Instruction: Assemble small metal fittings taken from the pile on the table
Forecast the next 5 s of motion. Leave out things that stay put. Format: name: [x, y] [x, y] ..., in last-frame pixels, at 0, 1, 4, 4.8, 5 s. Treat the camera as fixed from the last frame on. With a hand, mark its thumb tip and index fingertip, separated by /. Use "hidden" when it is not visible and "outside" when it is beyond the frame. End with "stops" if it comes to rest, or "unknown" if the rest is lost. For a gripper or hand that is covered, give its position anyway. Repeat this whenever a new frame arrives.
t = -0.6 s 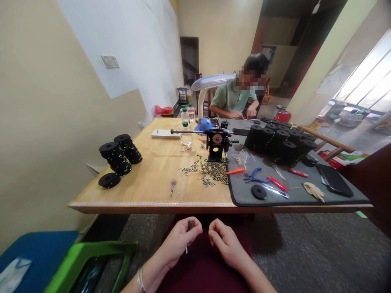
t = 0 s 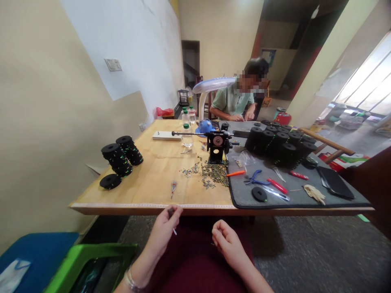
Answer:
dark bundle of small fittings with white stem: [172, 216] [186, 219] [169, 179] stops
light grey bundle of small fittings: [186, 152] [186, 152] [209, 191] [214, 224] [214, 224]
left hand: [183, 209]/[181, 214] [201, 215]/[198, 220] [209, 198]/[200, 198] [217, 232]/[211, 234] [220, 231]/[211, 235]
right hand: [213, 228]/[216, 235] [212, 227]/[213, 234] [225, 220]/[223, 228] [218, 223]/[218, 231] [217, 224]/[217, 231]

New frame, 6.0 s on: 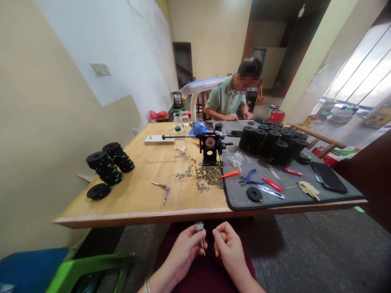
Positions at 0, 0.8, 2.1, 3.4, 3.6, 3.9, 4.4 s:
left hand: [208, 232]/[205, 232] [207, 230]/[204, 233] [212, 236]/[208, 240] [212, 232]/[207, 237] [211, 233]/[206, 237] [210, 236]/[205, 238] [209, 236]/[205, 242]
right hand: [214, 229]/[216, 236] [210, 233]/[213, 242] [208, 234]/[213, 238] [213, 228]/[215, 233] [214, 227]/[216, 233] [213, 227]/[216, 233] [207, 240]/[208, 244]

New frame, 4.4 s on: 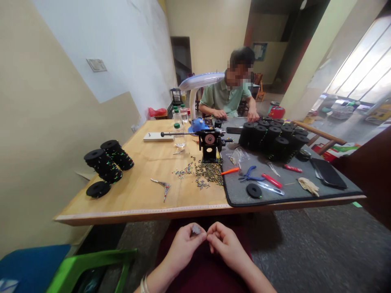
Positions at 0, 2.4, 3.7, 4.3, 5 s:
light grey bundle of small fittings: [196, 230] [191, 147] [178, 152] stops
silver thread snips: [270, 188] [270, 188] [270, 188] [270, 188] [216, 231]
left hand: [209, 232]/[205, 238] [194, 149]/[193, 148] [211, 222]/[206, 229] [202, 226]/[195, 231] [204, 232]/[198, 238]

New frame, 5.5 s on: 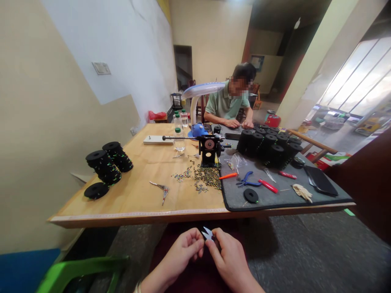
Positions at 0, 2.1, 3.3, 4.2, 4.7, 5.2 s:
silver thread snips: [209, 235] [261, 190] [268, 193] stops
thin fishing line with small fittings: [204, 240] hidden hidden [181, 211] [192, 211] [193, 211]
right hand: [209, 239]/[210, 243] [265, 193]/[263, 187] [186, 211]/[185, 216] [186, 209]/[186, 213] [202, 208]/[200, 211] [207, 210]/[205, 212]

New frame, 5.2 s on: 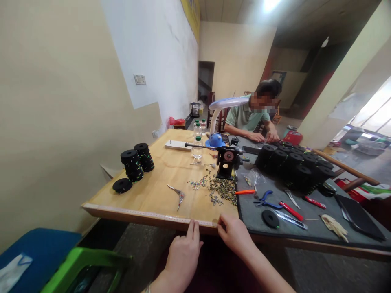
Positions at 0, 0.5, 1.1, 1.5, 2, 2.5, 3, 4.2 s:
thin fishing line with small fittings: [206, 224] [216, 227] [223, 229] [226, 234] [228, 235] stops
left hand: [194, 241]/[197, 223] [217, 230]/[218, 232] [220, 226]/[214, 233] [223, 229]/[217, 235] [225, 230]/[219, 236] [228, 232]/[224, 238] [229, 230]/[223, 236] [233, 233]/[225, 237]
right hand: [221, 226]/[219, 228] [220, 228]/[219, 232] [237, 234]/[231, 233] [232, 240]/[226, 241] [233, 238]/[232, 247] [238, 242]/[234, 247] [231, 239]/[226, 236] [232, 241]/[226, 238]

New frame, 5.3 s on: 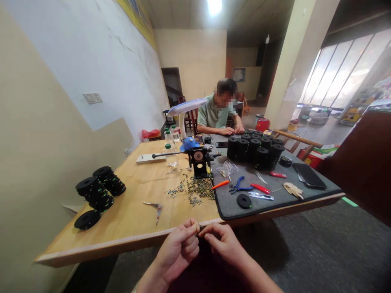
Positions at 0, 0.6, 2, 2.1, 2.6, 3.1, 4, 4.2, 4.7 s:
right hand: [203, 235]/[201, 236] [202, 232]/[204, 237] [203, 234]/[203, 238] [203, 234]/[203, 232] [202, 234]/[203, 240] [202, 237]/[200, 236] [202, 236]/[207, 242] [203, 235]/[202, 235] [201, 232]/[202, 237]

